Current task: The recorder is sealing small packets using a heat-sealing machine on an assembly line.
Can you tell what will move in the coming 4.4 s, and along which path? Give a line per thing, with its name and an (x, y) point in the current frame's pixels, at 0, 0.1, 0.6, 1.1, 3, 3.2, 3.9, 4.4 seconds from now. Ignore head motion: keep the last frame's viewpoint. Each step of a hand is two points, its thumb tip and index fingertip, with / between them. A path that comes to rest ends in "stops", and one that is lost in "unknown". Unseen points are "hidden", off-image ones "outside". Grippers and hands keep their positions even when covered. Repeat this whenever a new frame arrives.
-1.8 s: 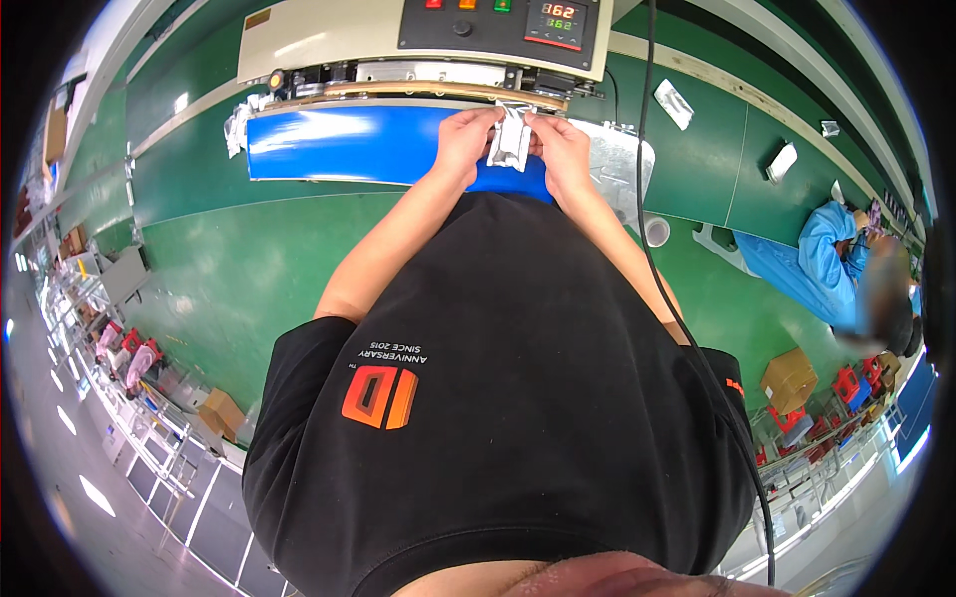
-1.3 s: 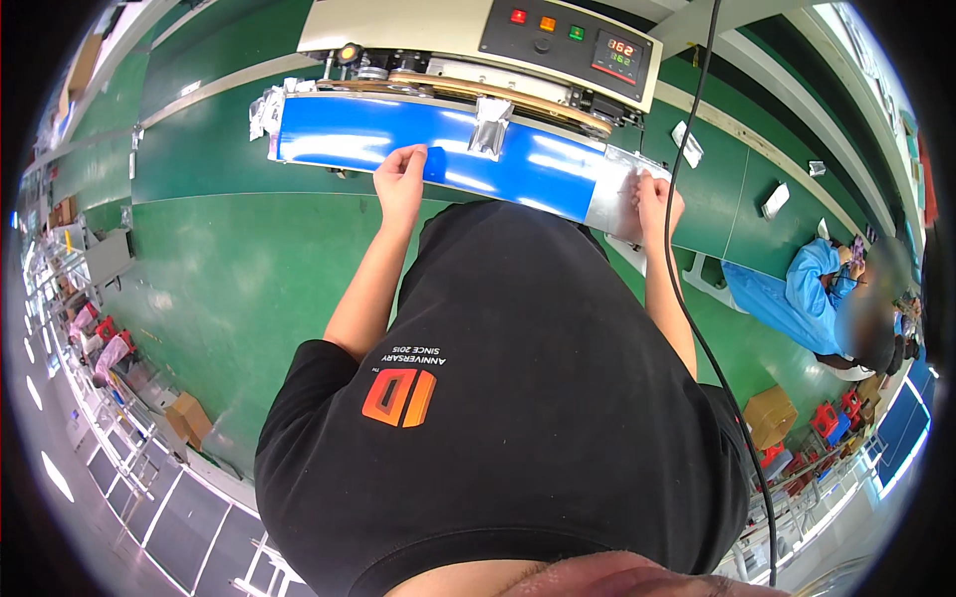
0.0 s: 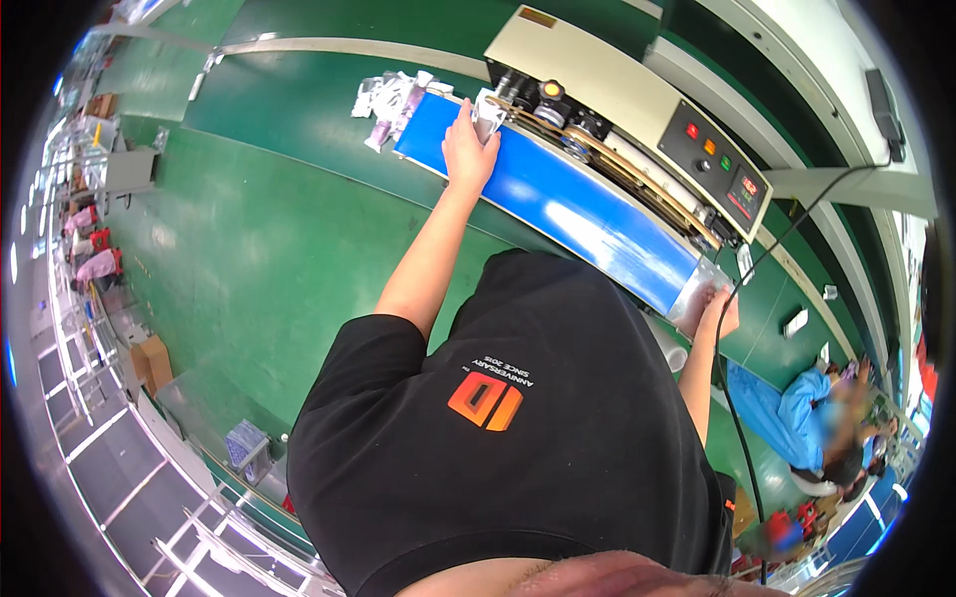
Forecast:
silver foil packet: (487, 115) (473, 110) (370, 105) hidden hidden hidden hidden hidden
pile of silver and purple packets: (388, 104) (388, 104) (396, 96) (415, 74) (418, 17) (420, 14) (422, 12) outside
left hand: (499, 137)/(469, 105) (481, 134)/(452, 104) (393, 118)/(362, 99) (431, 106)/(403, 63) (462, 86)/(481, 73) (425, 42)/(398, 10) (432, 51)/(420, 32) (441, 42)/(444, 33)
right hand: (726, 286)/(714, 294) (725, 286)/(714, 295) (724, 288)/(714, 298) (707, 318)/(694, 327) (613, 360)/(599, 370) (615, 359)/(601, 369) (601, 360)/(588, 369) (604, 355)/(594, 361)

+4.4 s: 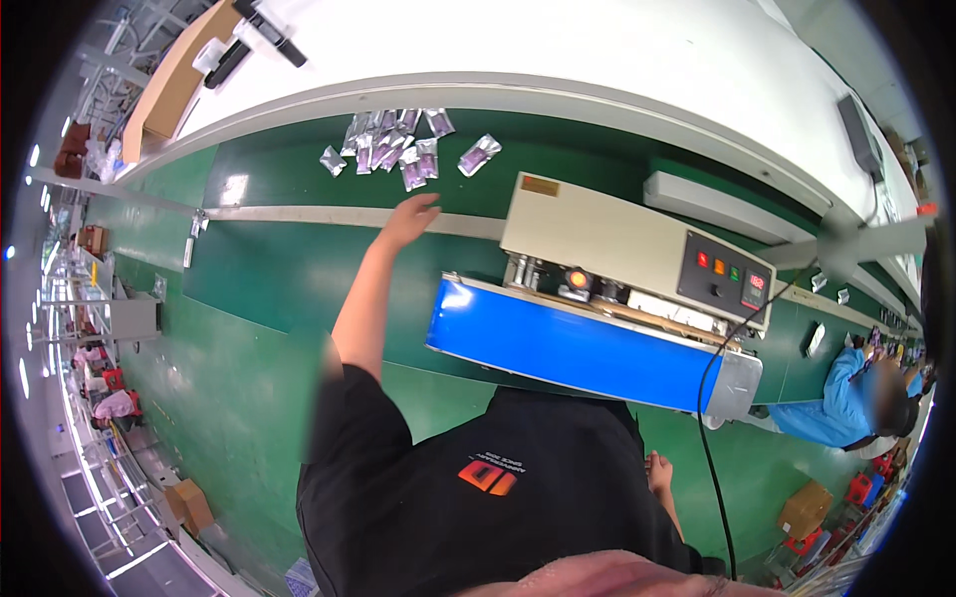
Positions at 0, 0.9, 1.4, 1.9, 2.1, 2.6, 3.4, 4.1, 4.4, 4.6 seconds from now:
silver foil packet: (819, 281) (819, 281) (819, 281) (819, 281) (819, 281) (819, 281) (800, 338) (752, 385) (738, 381) (729, 378)
left hand: (435, 211)/(433, 196) (821, 501)/(876, 394) unknown
right hand: (654, 451)/(646, 458) (707, 449)/(703, 447) (787, 374)/(781, 378) (789, 323)/(782, 327) (790, 323)/(783, 326) (802, 302)/(798, 303) (786, 333)/(785, 332) (740, 379)/(736, 384) (732, 370)/(728, 370) (731, 368)/(724, 368)

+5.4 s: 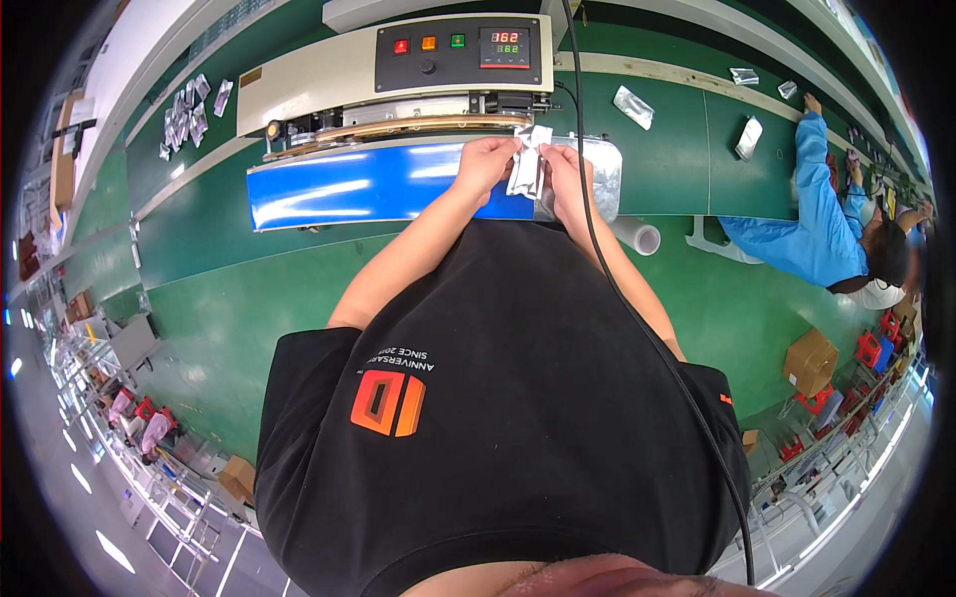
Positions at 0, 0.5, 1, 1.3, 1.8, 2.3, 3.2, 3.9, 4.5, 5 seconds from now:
silver foil packet: (527, 161) (521, 157) (502, 159) (468, 156) (399, 156) (399, 156) (252, 181) (203, 135) (225, 116) (225, 116)
silver foil packet: (744, 75) (744, 75) (744, 75) (744, 75) (744, 75) (744, 75) (744, 75) (744, 75) (744, 75) (684, 69)
left hand: (518, 143)/(523, 147) (510, 136)/(514, 143) (490, 134)/(497, 141) (447, 144)/(450, 148) (382, 184)/(376, 188) (324, 202)/(319, 208) (287, 184)/(258, 180) (246, 136)/(223, 134) (222, 217)/(218, 220) (411, 327)/(405, 325)
right hand: (546, 146)/(541, 151) (539, 141)/(535, 147) (517, 137)/(513, 141) (493, 150)/(489, 157) (535, 155)/(538, 173) (576, 135)/(585, 157) (587, 135)/(589, 155) (597, 138)/(594, 162) (589, 138)/(584, 153) (671, 63)/(677, 58)

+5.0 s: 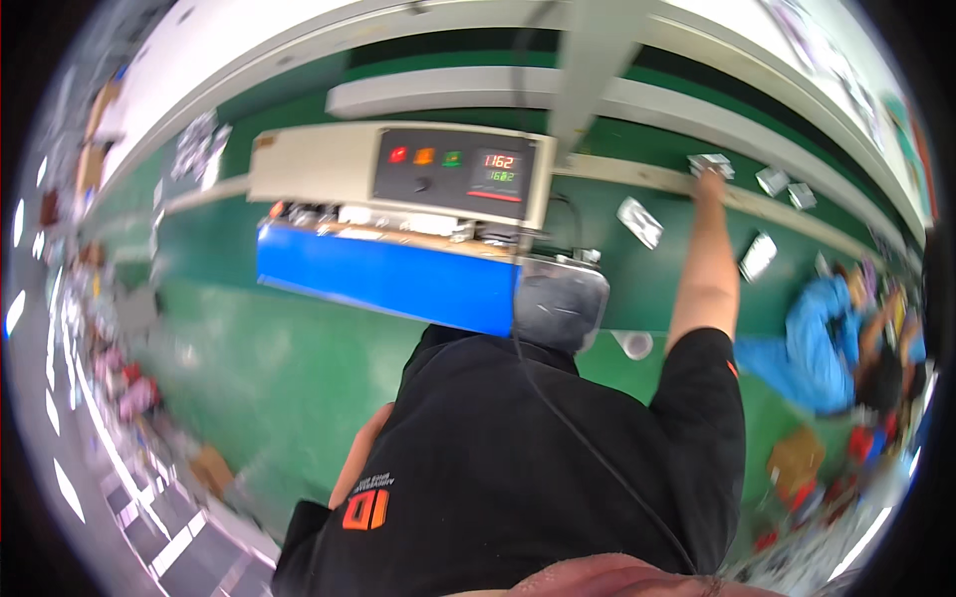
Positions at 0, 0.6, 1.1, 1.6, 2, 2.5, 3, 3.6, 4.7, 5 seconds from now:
silver foil packet: (711, 166) (667, 213) (492, 314) (495, 307) (496, 306) (477, 302) (408, 287) (248, 260) stops
silver foil packet: (771, 181) (771, 181) (771, 181) (771, 181) (771, 181) (771, 181) (771, 181) (771, 181) (536, 307) (496, 321)
left hand: (389, 395)/(385, 390) (429, 324)/(430, 313) (511, 280)/(518, 279) (508, 270)/(517, 272) (505, 263)/(511, 267) (491, 255)/(496, 261) (426, 248)/(433, 250) (396, 299)/(395, 301) (521, 286)/(529, 271) (518, 277)/(525, 277)
right hand: (695, 167)/(703, 161) (664, 213)/(685, 206) (531, 286)/(529, 287) (533, 280)/(530, 280) (531, 271)/(529, 274) (515, 263)/(512, 266) (458, 256)/(453, 258) (663, 236)/(655, 245) (581, 293)/(587, 276) (546, 286)/(542, 287)

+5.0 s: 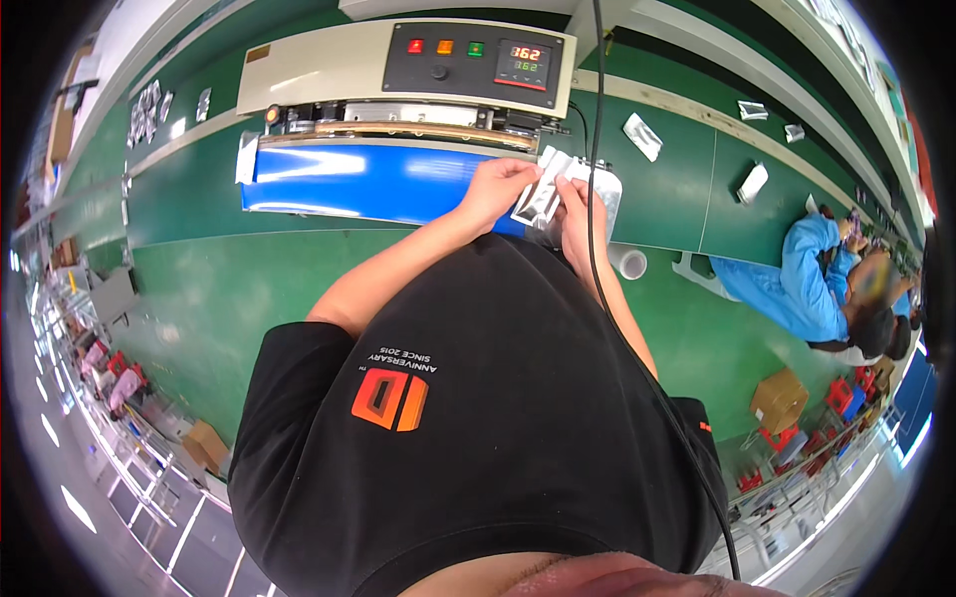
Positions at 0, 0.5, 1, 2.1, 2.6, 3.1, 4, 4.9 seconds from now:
silver foil packet: (544, 188) (532, 178) (501, 174) (241, 154) stops
silver foil packet: (753, 109) (753, 109) (753, 109) (730, 98) (696, 82) (675, 84) (536, 178) (514, 176)
left hand: (537, 172)/(542, 174) (519, 161)/(524, 163) (492, 155)/(497, 158) (381, 223)/(382, 222) (400, 228)/(400, 225) (448, 214)/(448, 203) (525, 160)/(528, 168) (502, 153)/(508, 163)
right hand: (565, 182)/(559, 184) (546, 166)/(543, 172) (520, 158)/(515, 162) (719, 106)/(724, 103) (698, 85)/(699, 89) (681, 98)/(686, 92) (550, 170)/(547, 175) (531, 161)/(528, 166)

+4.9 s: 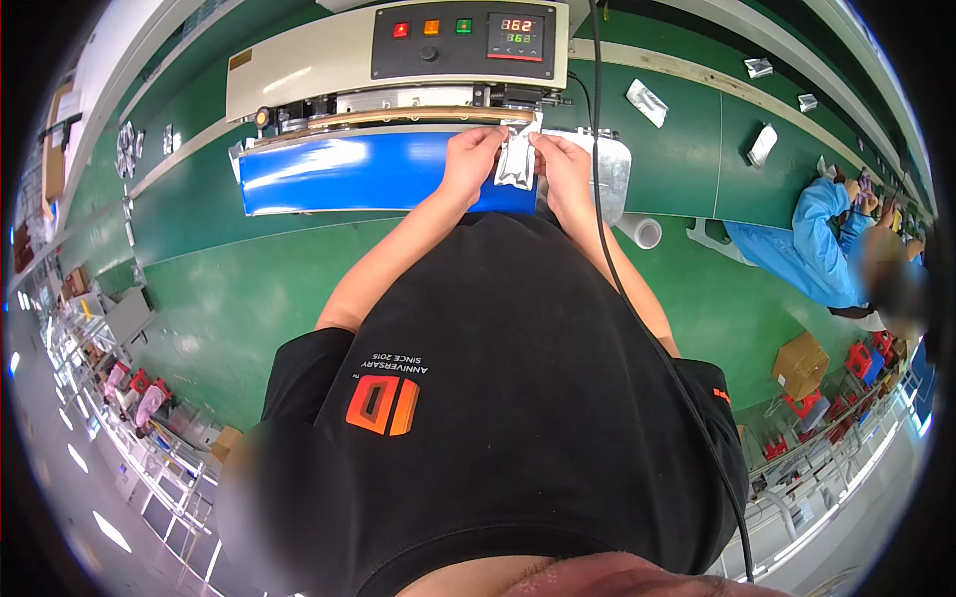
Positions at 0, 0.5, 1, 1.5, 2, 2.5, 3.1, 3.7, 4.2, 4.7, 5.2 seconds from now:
silver foil packet: (517, 152) (458, 145) (237, 161) stops
silver foil packet: (757, 67) (757, 67) (757, 67) (743, 61) (712, 49) (542, 164) (534, 164) (537, 158) (522, 152) (455, 148) (387, 147)
left hand: (503, 130)/(511, 139) (433, 147)/(434, 151) (446, 194)/(439, 190) (437, 239)/(432, 245) (445, 205)/(443, 203) (521, 165)/(526, 163) (525, 149)/(529, 153) (522, 137)/(528, 141) (509, 133)/(515, 139) (440, 131)/(447, 134) (391, 179)/(386, 193)
right hand: (534, 136)/(531, 141) (488, 143)/(487, 152) (702, 112)/(695, 115) (723, 62)/(732, 58) (692, 59)/(696, 58) (542, 175)/(543, 167) (556, 154)/(551, 158) (556, 143)/(550, 148) (540, 137)/(535, 142) (488, 135)/(485, 142) (558, 162)/(556, 176)

